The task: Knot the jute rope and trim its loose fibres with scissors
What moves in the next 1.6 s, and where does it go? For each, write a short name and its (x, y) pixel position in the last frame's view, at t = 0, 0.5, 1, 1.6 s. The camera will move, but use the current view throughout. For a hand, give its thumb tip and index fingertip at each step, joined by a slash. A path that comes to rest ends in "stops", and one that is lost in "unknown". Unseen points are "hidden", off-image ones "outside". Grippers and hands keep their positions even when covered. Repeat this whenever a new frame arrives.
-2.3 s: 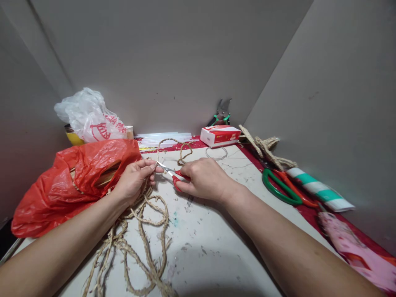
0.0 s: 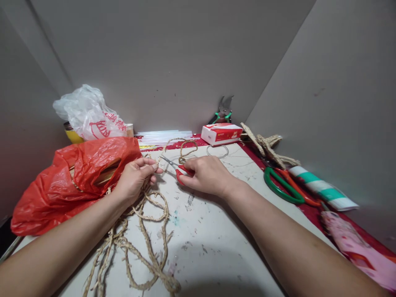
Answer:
right hand: (182, 175)/(191, 179) (180, 178)/(189, 179) (180, 175)/(187, 179) (184, 167)/(192, 175)

